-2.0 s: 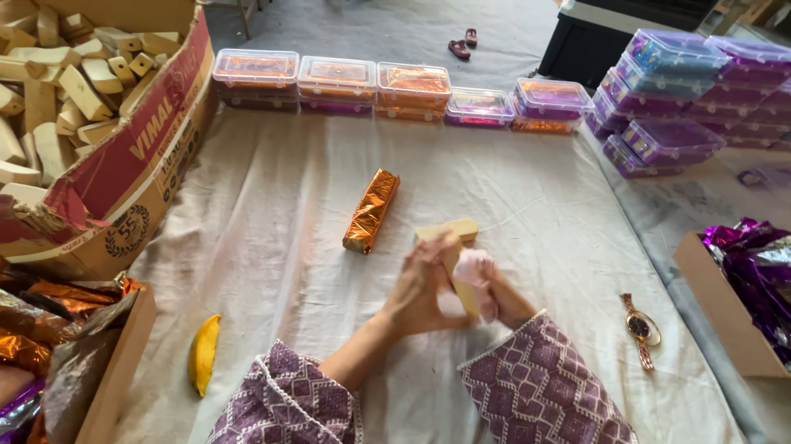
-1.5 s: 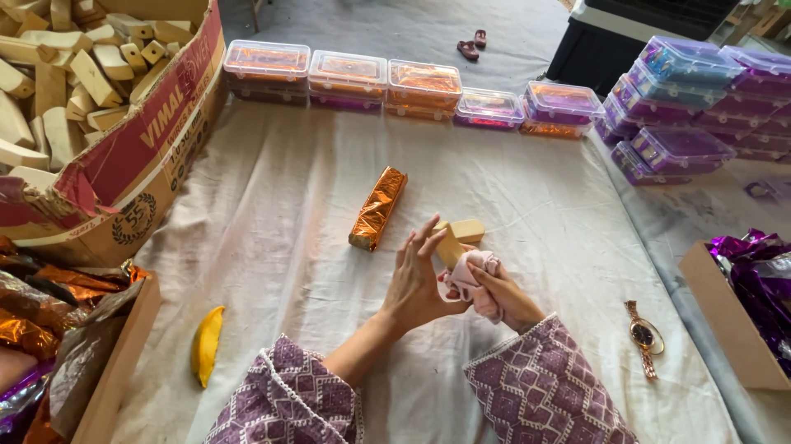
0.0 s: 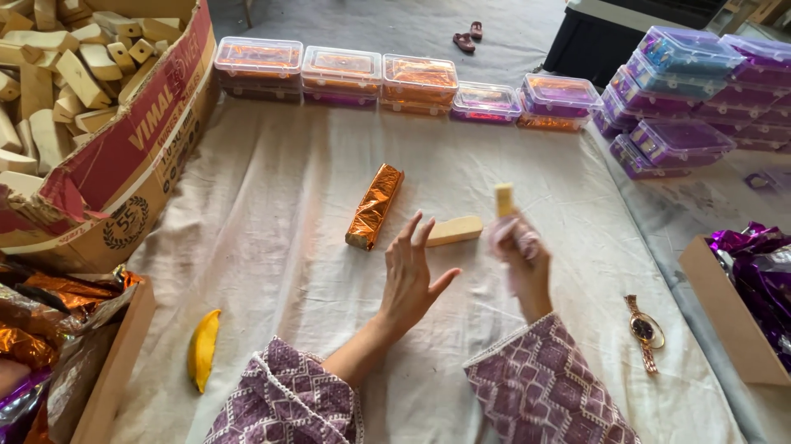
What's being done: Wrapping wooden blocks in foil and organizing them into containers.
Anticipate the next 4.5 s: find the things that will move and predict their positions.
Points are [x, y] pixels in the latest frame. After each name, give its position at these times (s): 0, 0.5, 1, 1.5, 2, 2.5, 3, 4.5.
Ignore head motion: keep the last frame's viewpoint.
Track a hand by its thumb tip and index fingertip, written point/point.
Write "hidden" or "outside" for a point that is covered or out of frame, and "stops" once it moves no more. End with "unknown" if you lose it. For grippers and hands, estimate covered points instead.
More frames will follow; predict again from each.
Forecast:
wooden block: [506, 212] [516, 225] stops
wooden block: [451, 231] [451, 231] [445, 227] [439, 231] [459, 242] [449, 251] [449, 247] [458, 244]
pale pink cloth: [509, 238] [530, 237] [478, 251] [471, 250] [444, 254] [467, 241] [463, 240] [437, 251]
left hand: [461, 276]/[429, 220] [451, 269]/[441, 228] [435, 261]/[429, 231] [424, 255]/[423, 231] [440, 271]/[433, 226] stops
right hand: [501, 238]/[499, 221] [524, 245]/[541, 210] [482, 257]/[484, 242] [465, 266]/[471, 243] [442, 269]/[440, 241] [463, 255]/[461, 237] [465, 255]/[461, 237] [445, 265]/[436, 248]

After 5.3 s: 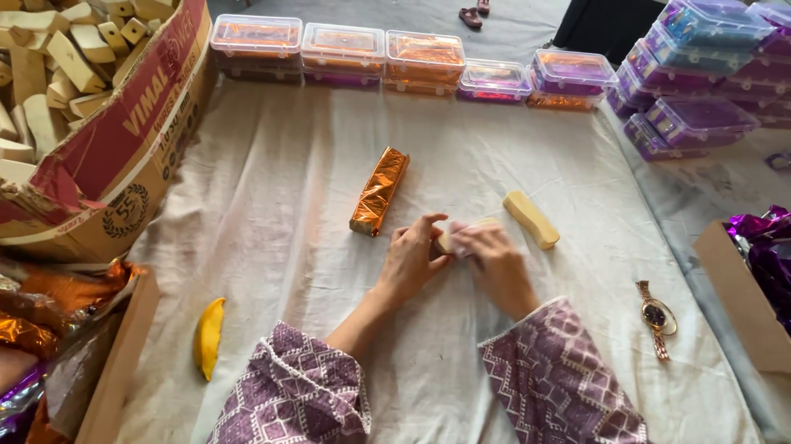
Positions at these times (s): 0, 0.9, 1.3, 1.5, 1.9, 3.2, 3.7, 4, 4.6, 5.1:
pale pink cloth: [462, 238] [477, 231] [483, 228] [448, 242] [472, 235] [488, 228] [480, 229] [450, 242] [484, 226] [488, 229]
right hand: [466, 248]/[461, 234] [472, 240]/[472, 229] [477, 238]/[477, 224] [455, 254]/[448, 237] [472, 247]/[468, 229] [480, 237]/[478, 220] [480, 240]/[476, 220] [450, 263]/[444, 235] [476, 247]/[469, 225] [483, 243]/[475, 223]

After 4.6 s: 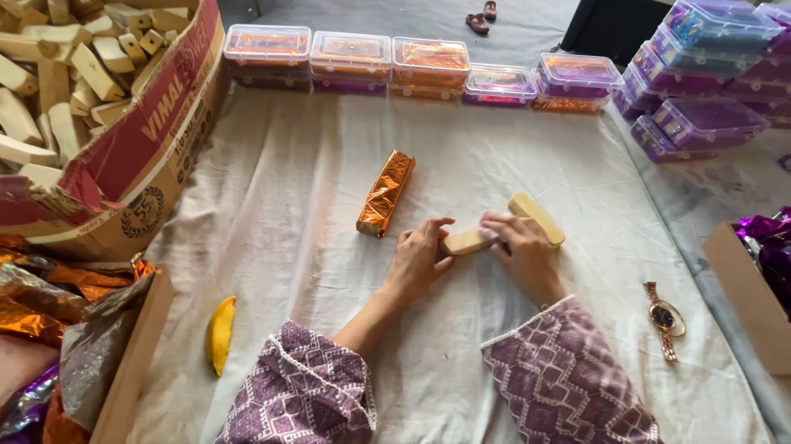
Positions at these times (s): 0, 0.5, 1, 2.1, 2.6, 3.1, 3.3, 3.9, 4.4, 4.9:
pale pink cloth: [492, 228] [496, 231] [496, 234] [449, 237] [453, 234] [457, 236] [501, 226] [483, 234] [508, 218] [476, 237]
left hand: [453, 259]/[451, 219] [453, 261]/[453, 221] [461, 258]/[447, 226] [443, 241]/[445, 216] [446, 244]/[449, 218] [445, 245]/[450, 217] [448, 245]/[448, 217] [451, 247]/[451, 216] [441, 242]/[459, 221] [453, 252]/[451, 211]
right hand: [483, 249]/[477, 227] [491, 244]/[483, 225] [487, 247]/[483, 225] [459, 255]/[448, 234] [462, 250]/[457, 230] [461, 251]/[455, 234] [492, 235]/[491, 220] [483, 244]/[480, 225] [504, 230]/[504, 210] [473, 244]/[473, 229]

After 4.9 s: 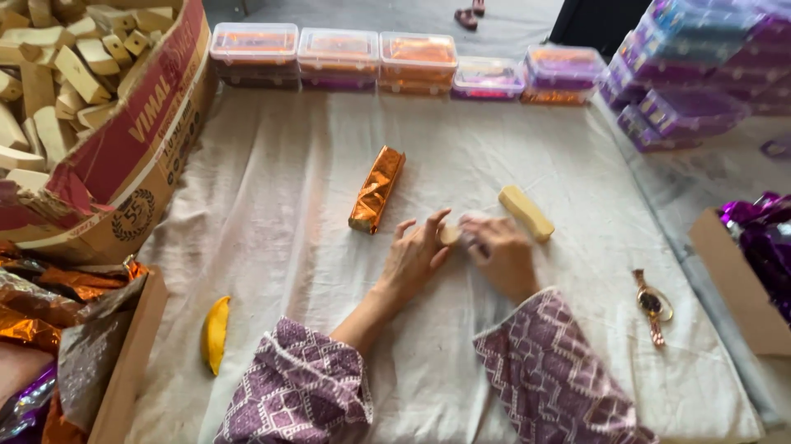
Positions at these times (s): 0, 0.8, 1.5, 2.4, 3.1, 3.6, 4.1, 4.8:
pale pink cloth: [471, 234] [476, 236] [460, 239] [485, 238] [489, 233] [478, 237] [469, 240] [485, 236]
left hand: [449, 249]/[445, 209] [445, 253]/[439, 219] [445, 246]/[440, 216] [439, 245]/[434, 220] [448, 248]/[442, 230] [443, 249]/[441, 220] [450, 248]/[436, 230] [458, 259]/[447, 238]
right hand: [468, 241]/[467, 226] [468, 246]/[464, 227] [460, 242]/[460, 226] [480, 239]/[476, 222] [493, 235]/[488, 216] [480, 240]/[473, 222] [476, 241]/[468, 221] [494, 233]/[483, 215]

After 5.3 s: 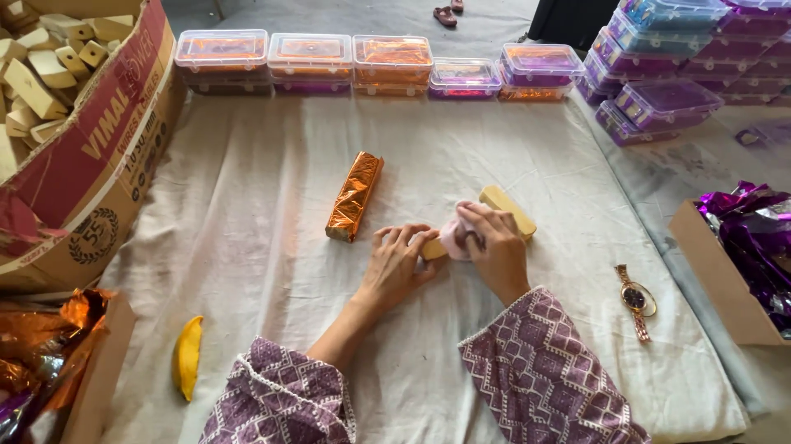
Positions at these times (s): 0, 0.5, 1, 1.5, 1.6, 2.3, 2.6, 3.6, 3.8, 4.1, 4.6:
wooden block: [440, 245] [438, 240] [438, 241] [434, 245] [433, 246] [441, 241] [450, 229] [435, 239] [436, 235] [433, 242] [435, 245]
pale pink cloth: [459, 234] [440, 250] [434, 256] [428, 252] [448, 259] [472, 242] [430, 253] [450, 246] [461, 242] [447, 251] [458, 245]
left hand: [435, 267]/[433, 233] [424, 253]/[420, 231] [416, 251]/[415, 232] [417, 252]/[416, 224] [416, 255]/[417, 226] [422, 257]/[420, 237] [423, 260]/[421, 233] [424, 256]/[418, 228] [422, 256]/[419, 228] [422, 254]/[421, 230] [422, 254]/[426, 233]
right hand: [462, 236]/[457, 214] [440, 252]/[434, 236] [435, 258]/[435, 241] [428, 261]/[425, 243] [442, 253]/[440, 240] [482, 233]/[478, 218] [441, 252]/[434, 235] [447, 250]/[441, 233] [461, 241]/[455, 220] [442, 256]/[441, 233] [450, 248]/[444, 228]

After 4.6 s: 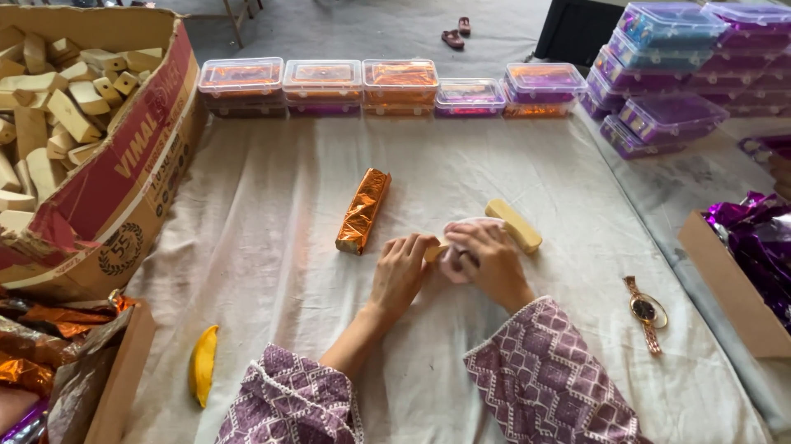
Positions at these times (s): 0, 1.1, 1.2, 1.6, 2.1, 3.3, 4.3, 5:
wooden block: [513, 224] [509, 222] [512, 221] [551, 218] [510, 232] [451, 249] stops
wooden block: [441, 252] [446, 239] [446, 240] [446, 240] [444, 239] [450, 239] [446, 235] [444, 231]
pale pink cloth: [463, 252] [582, 229] stops
left hand: [429, 262]/[433, 240] [429, 256]/[419, 226] [429, 256]/[419, 226] [429, 256]/[419, 226] [426, 256]/[419, 231] [426, 255]/[423, 228] [424, 259]/[414, 220] [421, 254]/[410, 219]
right hand: [456, 255]/[450, 236] [514, 243]/[520, 216] [518, 235]/[525, 210] [531, 213]/[562, 197] [510, 242]/[520, 222] [467, 245]/[468, 228] [465, 263]/[472, 219] [463, 260]/[471, 216]

